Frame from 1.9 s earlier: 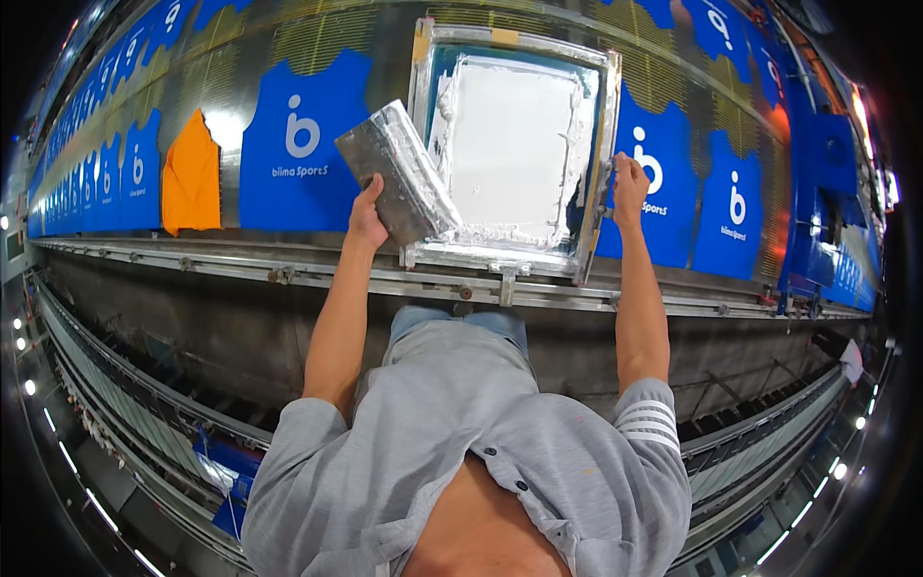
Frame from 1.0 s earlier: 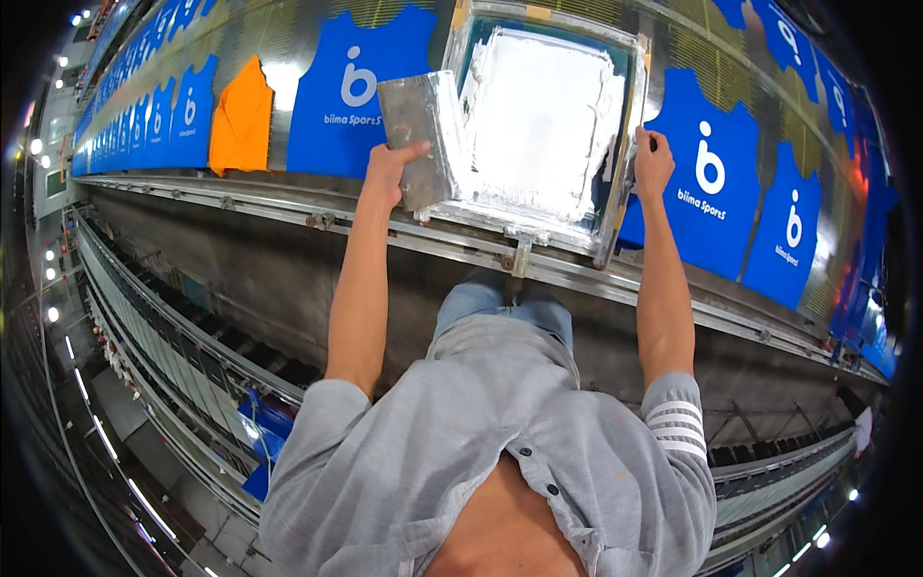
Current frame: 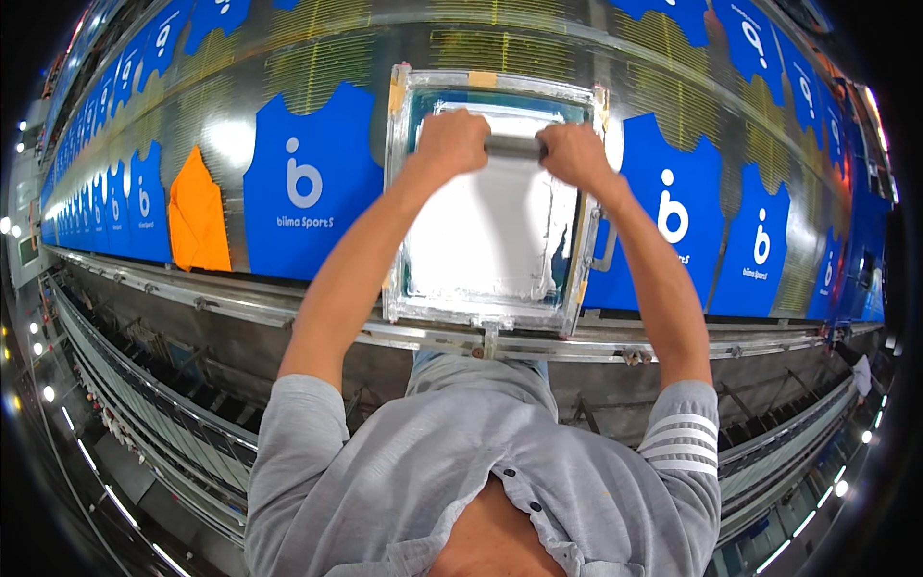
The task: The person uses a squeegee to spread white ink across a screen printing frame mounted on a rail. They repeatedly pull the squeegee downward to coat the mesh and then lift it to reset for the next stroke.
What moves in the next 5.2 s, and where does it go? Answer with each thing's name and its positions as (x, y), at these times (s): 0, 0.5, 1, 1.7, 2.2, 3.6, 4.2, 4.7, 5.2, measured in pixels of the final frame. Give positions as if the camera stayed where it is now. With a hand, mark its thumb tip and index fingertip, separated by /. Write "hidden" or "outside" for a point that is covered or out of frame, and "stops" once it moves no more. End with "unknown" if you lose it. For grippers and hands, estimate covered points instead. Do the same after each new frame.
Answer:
metal squeegee: (505, 146) (502, 169) (490, 269) (501, 177) (487, 272) (467, 304) (312, 279) (310, 275) (321, 112)
screen printing frame: (493, 199) (493, 199) (493, 199) (493, 199) (493, 199) (485, 185) (316, 193) stops
left hand: (470, 149)/(477, 145) (463, 169)/(475, 164) (450, 266)/(462, 257) (460, 179)/(470, 173) (461, 278)/(471, 269) (453, 305)/(468, 285) (293, 278)/(306, 269) (296, 282)/(305, 271) (288, 126)/(300, 114)
right hand: (550, 152)/(545, 154) (544, 172)/(541, 172) (530, 271)/(525, 263) (542, 180)/(537, 178) (517, 276)/(529, 244) (615, 189)/(611, 186) (420, 179)/(423, 180) (415, 171)/(432, 167) (353, 113)/(353, 111)

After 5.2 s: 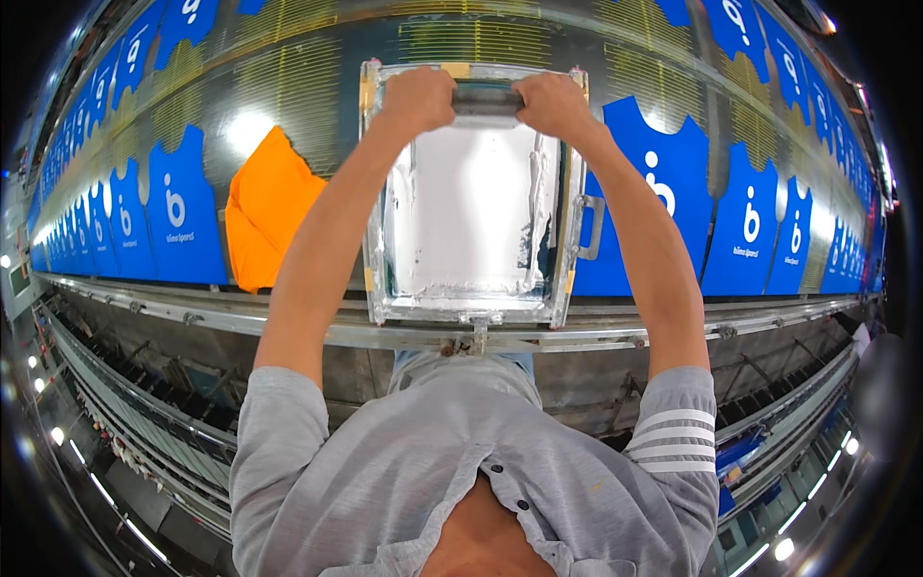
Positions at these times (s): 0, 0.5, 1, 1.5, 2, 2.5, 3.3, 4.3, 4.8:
metal squeegee: (483, 98) (458, 217) (471, 185) (479, 140) (480, 269) (476, 211) (468, 304) (213, 279) (153, 200)
screen printing frame: (473, 193) (473, 193) (473, 193) (473, 193) (473, 193) (483, 179) (479, 180) (205, 201) (221, 193)
left hand: (438, 107)/(447, 96) (423, 218)/(438, 209) (431, 186)/(435, 183) (439, 143)/(454, 133) (452, 274)/(449, 269) (459, 218)/(457, 211) (453, 310)/(465, 293) (208, 283)/(211, 273) (156, 219)/(159, 217)
right hand: (527, 107)/(523, 104) (504, 224)/(498, 224) (517, 193)/(507, 192) (526, 141)/(520, 144) (500, 292)/(503, 256) (593, 187)/(599, 182) (607, 166)/(608, 162) (288, 157)/(295, 160) (273, 175)/(278, 176)

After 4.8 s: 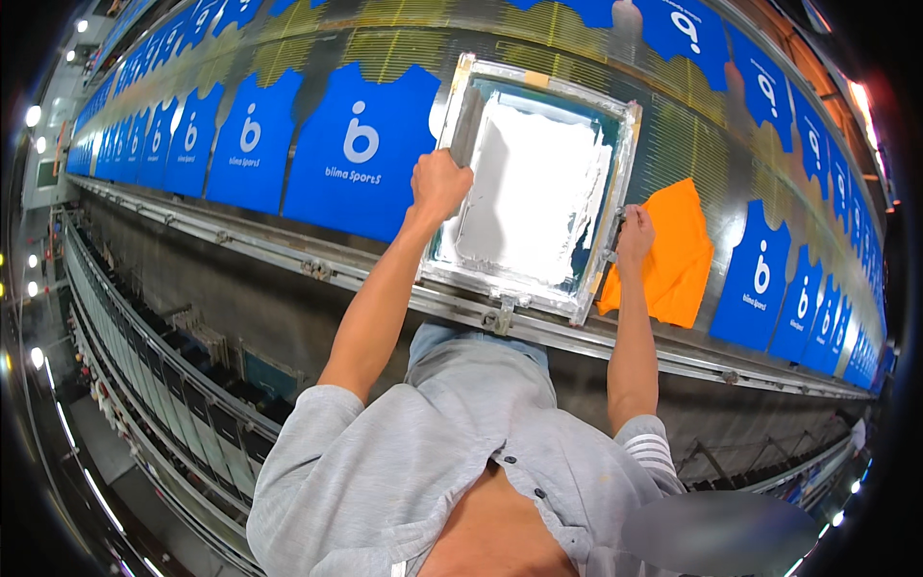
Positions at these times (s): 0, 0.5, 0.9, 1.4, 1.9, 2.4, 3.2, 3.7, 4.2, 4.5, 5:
metal squeegee: (461, 144) (510, 234) (539, 189) (540, 150) (515, 249) (546, 128) (506, 268) (554, 115) (496, 274) (420, 244) (358, 226)
screen printing frame: (531, 188) (521, 190) (527, 185) (527, 185) (527, 185) (527, 185) (524, 192) (530, 196) (524, 189) (447, 162) (396, 159)
left hand: (460, 173)/(451, 171) (492, 234)/(495, 234) (509, 183)/(515, 185) (503, 143)/(516, 142) (477, 240)/(489, 237) (509, 120)/(519, 121) (494, 268)/(497, 268) (531, 112)/(539, 108) (484, 277)/(498, 262) (408, 241)/(416, 238) (346, 224)/(349, 224)
right hand: (629, 206)/(624, 208) (624, 205)/(621, 205) (554, 197)/(561, 186) (572, 163)/(570, 155) (546, 261)/(544, 249) (576, 143)/(576, 135) (613, 205)/(636, 202) (625, 216)/(626, 221) (638, 198)/(636, 201) (566, 173)/(565, 173) (493, 164)/(492, 166)

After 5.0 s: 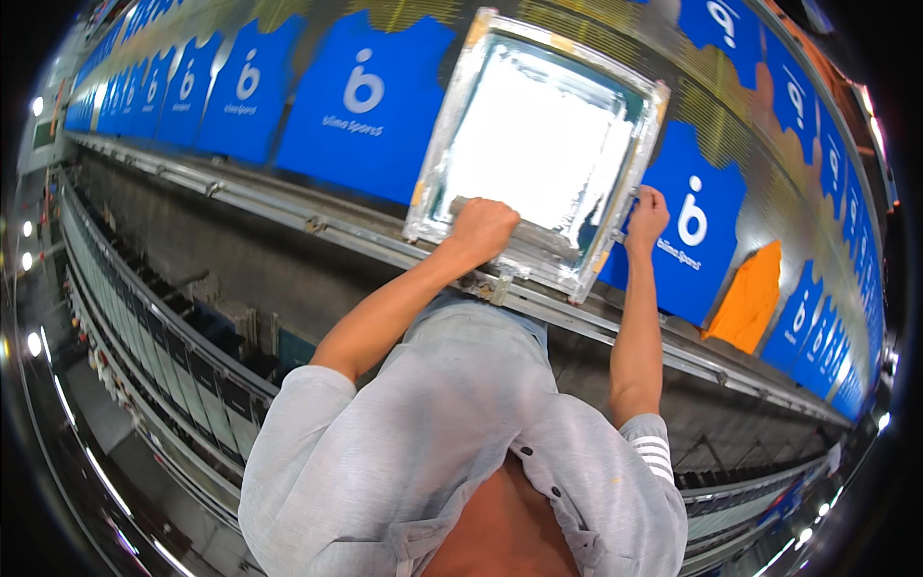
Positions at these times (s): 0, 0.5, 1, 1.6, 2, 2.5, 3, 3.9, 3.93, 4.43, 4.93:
metal squeegee: (515, 231) (516, 215) (572, 80) (513, 234) (574, 82) (535, 177) (506, 233) (507, 225) (500, 236) (363, 182) (350, 170)
screen printing frame: (537, 151) (531, 150) (539, 155) (539, 155) (539, 155) (539, 155) (537, 155) (537, 163) (535, 162) (404, 107) (386, 106)
left hand: (501, 226)/(503, 227) (499, 210)/(504, 208) (536, 69)/(543, 68) (480, 221)/(491, 217) (539, 70)/(546, 69) (499, 167)/(512, 163) (491, 226)/(502, 223) (492, 215)/(508, 207) (487, 225)/(503, 215) (352, 183)/(367, 173) (326, 164)/(342, 159)
right hand: (643, 189)/(638, 188) (623, 169)/(628, 162) (602, 100)/(601, 91) (545, 246)/(542, 241) (602, 104)/(600, 94) (564, 193)/(563, 187) (615, 187)/(646, 179) (642, 189)/(642, 194) (644, 186)/(643, 191) (521, 124)/(524, 124) (488, 114)/(491, 117)

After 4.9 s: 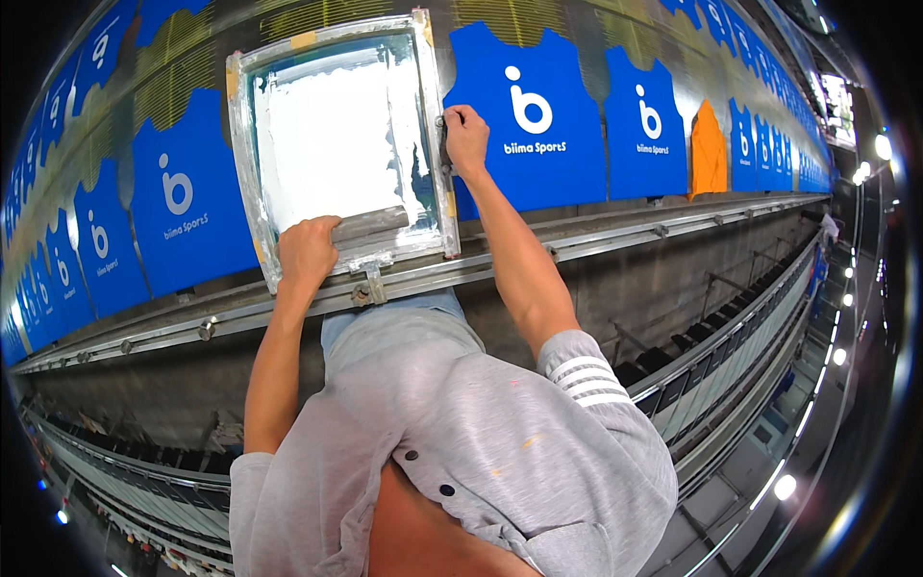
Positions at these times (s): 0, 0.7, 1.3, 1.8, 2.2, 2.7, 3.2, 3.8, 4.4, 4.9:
metal squeegee: (350, 229) (336, 83) (346, 182) (336, 103) (338, 111) (350, 223) (332, 129) (343, 225) (214, 273) (205, 270)
screen printing frame: (343, 149) (340, 151) (340, 151) (340, 151) (340, 151) (340, 151) (350, 158) (351, 149) (209, 191) (203, 201)
left hand: (322, 238)/(334, 223) (299, 99)/(309, 87) (310, 194)/(321, 183) (296, 114)/(310, 102) (299, 124)/(313, 113) (320, 234)/(331, 219) (311, 137)/(326, 123) (329, 225)/(341, 207) (203, 281)/(209, 264) (188, 281)/(197, 266)
right hand: (448, 109)/(448, 111) (373, 78)/(371, 78) (383, 171)/(379, 169) (376, 96)/(374, 95) (376, 102)/(373, 100) (377, 213)/(384, 186) (454, 120)/(462, 124) (461, 105)/(464, 108) (295, 137)/(299, 138) (277, 144)/(284, 143)

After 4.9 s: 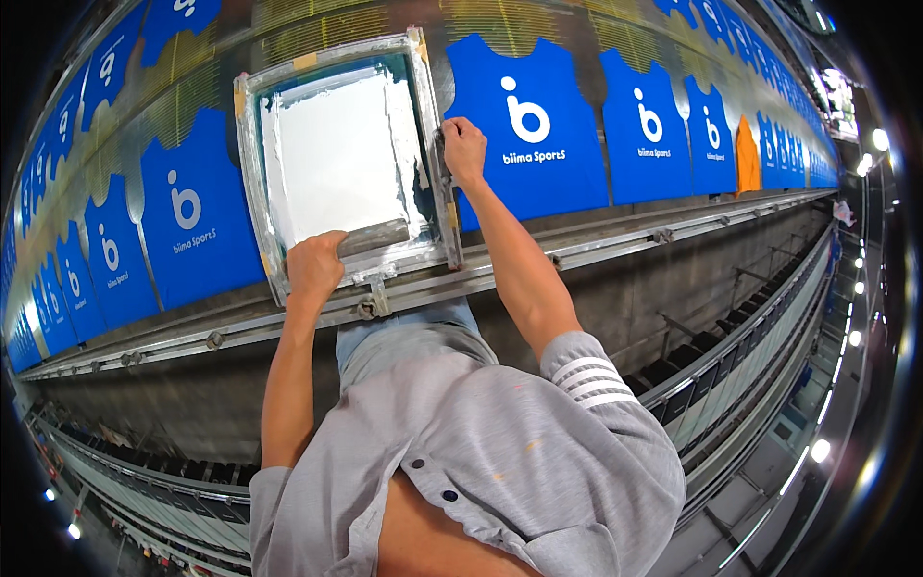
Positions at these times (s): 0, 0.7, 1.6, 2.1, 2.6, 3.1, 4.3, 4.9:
metal squeegee: (355, 241) (336, 83) (352, 191) (338, 100) (362, 238) (351, 206) (269, 272) (216, 281)
screen printing frame: (346, 167) (347, 163) (347, 163) (347, 163) (347, 163) (356, 168) (262, 186) (198, 211)
left hand: (330, 252)/(343, 236) (299, 103)/(308, 96) (311, 206)/(326, 191) (299, 117)/(313, 106) (325, 249)/(338, 235) (330, 210)/(342, 202) (263, 280)/(267, 265) (199, 292)/(209, 276)
right hand: (449, 119)/(449, 121) (378, 77)/(376, 78) (393, 177)/(389, 181) (381, 88)/(376, 90) (392, 229)/(394, 223) (454, 130)/(467, 129) (364, 132)/(369, 130) (281, 163)/(286, 162)

